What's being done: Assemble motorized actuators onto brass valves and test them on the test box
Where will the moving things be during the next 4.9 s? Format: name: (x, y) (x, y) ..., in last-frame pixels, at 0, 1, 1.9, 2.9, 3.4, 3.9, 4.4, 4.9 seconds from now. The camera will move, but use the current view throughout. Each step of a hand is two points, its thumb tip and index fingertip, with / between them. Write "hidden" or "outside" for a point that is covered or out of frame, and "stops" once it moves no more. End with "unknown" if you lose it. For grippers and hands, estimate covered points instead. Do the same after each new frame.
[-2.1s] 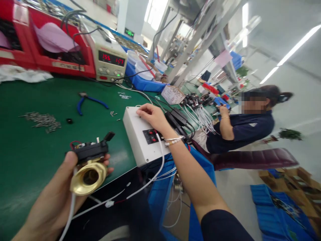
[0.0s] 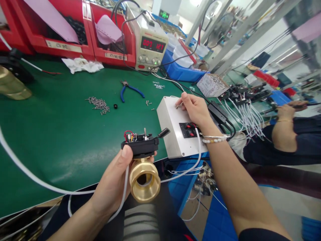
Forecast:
brass valve with black actuator: (143, 167) (150, 181) (147, 177) hidden hidden (152, 190) (153, 172) (155, 176)
left hand: (132, 145)/(147, 149) (138, 148)/(153, 157) (135, 145)/(155, 154) unknown
right hand: (184, 90)/(176, 106) (181, 88)/(175, 106) (181, 89)/(176, 106) (179, 93)/(176, 108) (184, 90)/(176, 106) (178, 93)/(177, 107) (173, 103)/(175, 103) (169, 105)/(173, 103)

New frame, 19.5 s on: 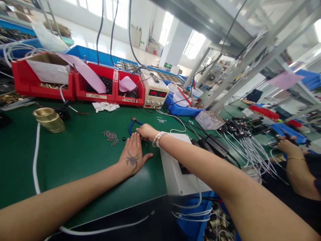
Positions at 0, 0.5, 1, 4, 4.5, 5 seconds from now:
handful of silver screws: (144, 140) (147, 145) (152, 139) (146, 137) stops
black actuator housing: hidden hidden hidden (37, 122) (89, 157) (89, 157)
white actuator cable with connector: hidden hidden hidden (130, 204) outside outside
left hand: (150, 152)/(139, 135) (153, 150)/(148, 135) (155, 142)/(153, 133) (51, 125)/(35, 116) unknown
right hand: (131, 131)/(135, 133) (139, 133)/(142, 134) (147, 135)/(150, 134) outside outside (130, 217)/(140, 211)

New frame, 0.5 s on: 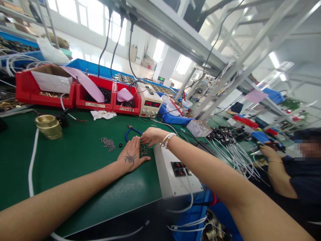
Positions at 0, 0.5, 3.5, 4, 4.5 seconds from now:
handful of silver screws: (143, 150) (148, 144) (142, 143) stops
black actuator housing: hidden hidden (56, 126) (94, 157) (94, 157)
white actuator cable with connector: hidden hidden (130, 198) outside outside
left hand: (148, 155)/(144, 142) (151, 148)/(149, 139) (61, 129)/(45, 121) unknown
right hand: (135, 139)/(139, 140) (143, 141)/(146, 140) outside/(156, 239) outside (125, 224)/(136, 217)

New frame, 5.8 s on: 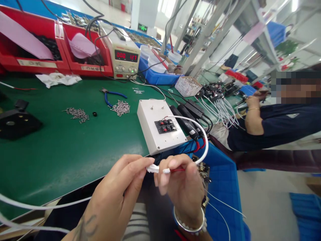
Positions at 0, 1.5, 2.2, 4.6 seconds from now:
white actuator cable with connector: (50, 229) (55, 221) (38, 215) (55, 240)
white test box lead: (206, 137) (204, 141) (207, 146) (188, 138)
left hand: (141, 167)/(153, 164) (154, 173)/(154, 167) (154, 171)/(162, 178) (55, 209)/(60, 207)
right hand: (193, 160)/(173, 167) (163, 175)/(174, 155) (163, 177)/(176, 162) (146, 173)/(154, 158)

